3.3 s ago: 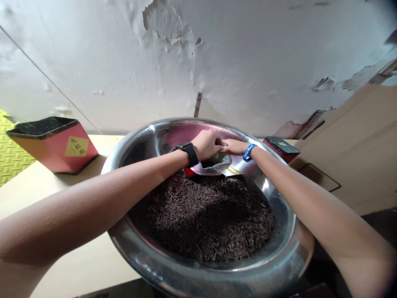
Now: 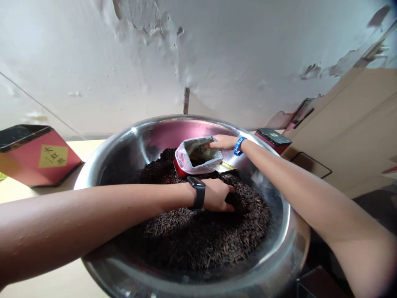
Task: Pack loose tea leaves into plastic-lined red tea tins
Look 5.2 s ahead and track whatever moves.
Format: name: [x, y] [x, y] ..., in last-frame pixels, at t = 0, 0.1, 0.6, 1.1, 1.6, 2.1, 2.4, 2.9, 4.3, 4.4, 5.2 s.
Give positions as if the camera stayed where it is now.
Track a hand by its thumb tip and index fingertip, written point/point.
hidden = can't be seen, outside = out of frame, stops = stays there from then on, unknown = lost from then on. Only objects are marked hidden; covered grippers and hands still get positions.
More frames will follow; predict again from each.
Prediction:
red tea tin with liner: [187, 167] [187, 167] [181, 162] [183, 168] [184, 174] [183, 174] [183, 174] [183, 174] hidden hidden [180, 164]
clear plastic liner bag: [198, 156] [199, 155] [191, 149] [203, 167] [204, 166] [204, 166] [204, 166] [205, 166] [206, 165] [206, 165] [193, 151]
left hand: [237, 211]/[233, 193] [238, 210]/[235, 192] [239, 177]/[240, 163] [220, 160]/[222, 149] [208, 162]/[210, 158] [206, 160]/[211, 158] [210, 157]/[212, 157] [215, 157]/[210, 157] [211, 158]/[216, 154] [212, 158]/[217, 155] [240, 181]/[231, 177]

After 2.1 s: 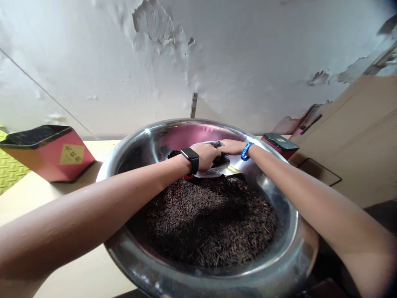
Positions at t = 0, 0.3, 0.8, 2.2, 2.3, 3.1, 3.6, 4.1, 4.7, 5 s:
red tea tin with liner: [191, 175] [191, 176] [192, 175] hidden hidden [188, 166] [193, 168] [189, 148] [198, 157] [197, 159]
clear plastic liner bag: [212, 169] [211, 169] [213, 169] [214, 168] [214, 168] [201, 154] [206, 160] [194, 143] [200, 137] [199, 137]
left hand: [215, 163]/[219, 161] [218, 160]/[220, 160] [223, 160]/[218, 161] [220, 161]/[225, 157] [221, 161]/[225, 159] [249, 184]/[239, 180] [252, 220]/[241, 201] [234, 149]/[226, 152] [186, 135]/[185, 133] [183, 133]/[183, 135]
right hand: [217, 152]/[213, 154] [217, 152]/[213, 154] [217, 152]/[214, 155] [218, 147]/[217, 153] [217, 146]/[216, 151] [214, 152]/[215, 154] [213, 151]/[212, 152] [212, 149]/[212, 151] [213, 139]/[214, 143] [213, 138]/[213, 143]

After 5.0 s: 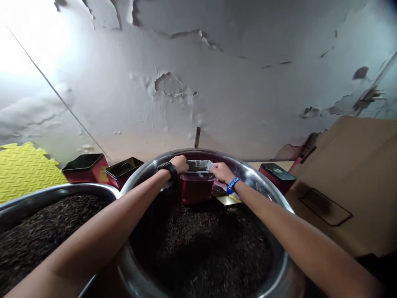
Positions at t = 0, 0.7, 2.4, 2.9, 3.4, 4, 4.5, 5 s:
smaller steel basin: [50, 236] [50, 236] outside hidden [122, 128] [192, 106] [200, 94] [213, 76]
left hand: [185, 165]/[185, 166] [183, 163]/[177, 156] unknown
right hand: [211, 170]/[211, 174] [203, 171]/[204, 169] outside unknown

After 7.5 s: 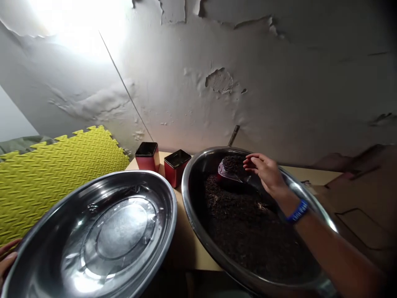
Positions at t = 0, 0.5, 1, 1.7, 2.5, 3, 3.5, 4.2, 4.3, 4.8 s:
red tea tin with liner: [232, 176] [236, 179] [237, 177] [241, 179] [244, 174] [246, 171] [242, 174] stops
clear plastic liner bag: [231, 170] [234, 171] [232, 169] [243, 160] stops
right hand: [250, 160]/[246, 159] [251, 167]/[249, 171] unknown

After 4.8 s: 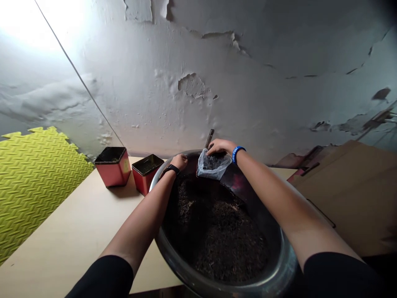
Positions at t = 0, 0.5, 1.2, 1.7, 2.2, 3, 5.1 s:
clear plastic liner bag: [213, 166] [213, 166] [210, 167] [213, 169] [213, 167] [213, 171] [214, 174]
left hand: [186, 160]/[187, 159] [187, 159]/[189, 158] [214, 174]/[216, 160] [212, 170]/[220, 167] [213, 165]/[212, 161] [209, 176]/[211, 174] [206, 171]/[206, 174]
right hand: [207, 156]/[209, 153] [209, 150]/[212, 151] [210, 169]/[208, 171] [211, 175]/[211, 170] [213, 171]/[211, 171] [214, 178]/[213, 167] [238, 188]/[239, 189]

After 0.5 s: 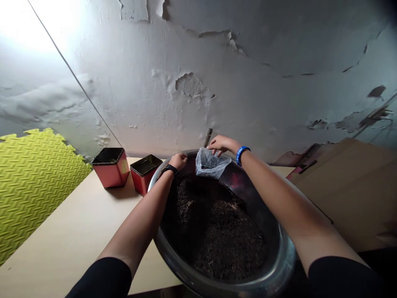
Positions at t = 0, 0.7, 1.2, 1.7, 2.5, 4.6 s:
clear plastic liner bag: [212, 164] [209, 166] [212, 168] [211, 166] [212, 170] [213, 173]
left hand: [185, 158]/[187, 158] [212, 174]/[214, 159] [210, 169]/[218, 167] [211, 164]/[210, 160] [208, 175]/[209, 173] [205, 170]/[205, 173]
right hand: [207, 149]/[210, 150] [209, 169]/[206, 171] [210, 175]/[210, 170] [212, 171]/[210, 170] [212, 177]/[212, 166] [236, 187]/[237, 188]

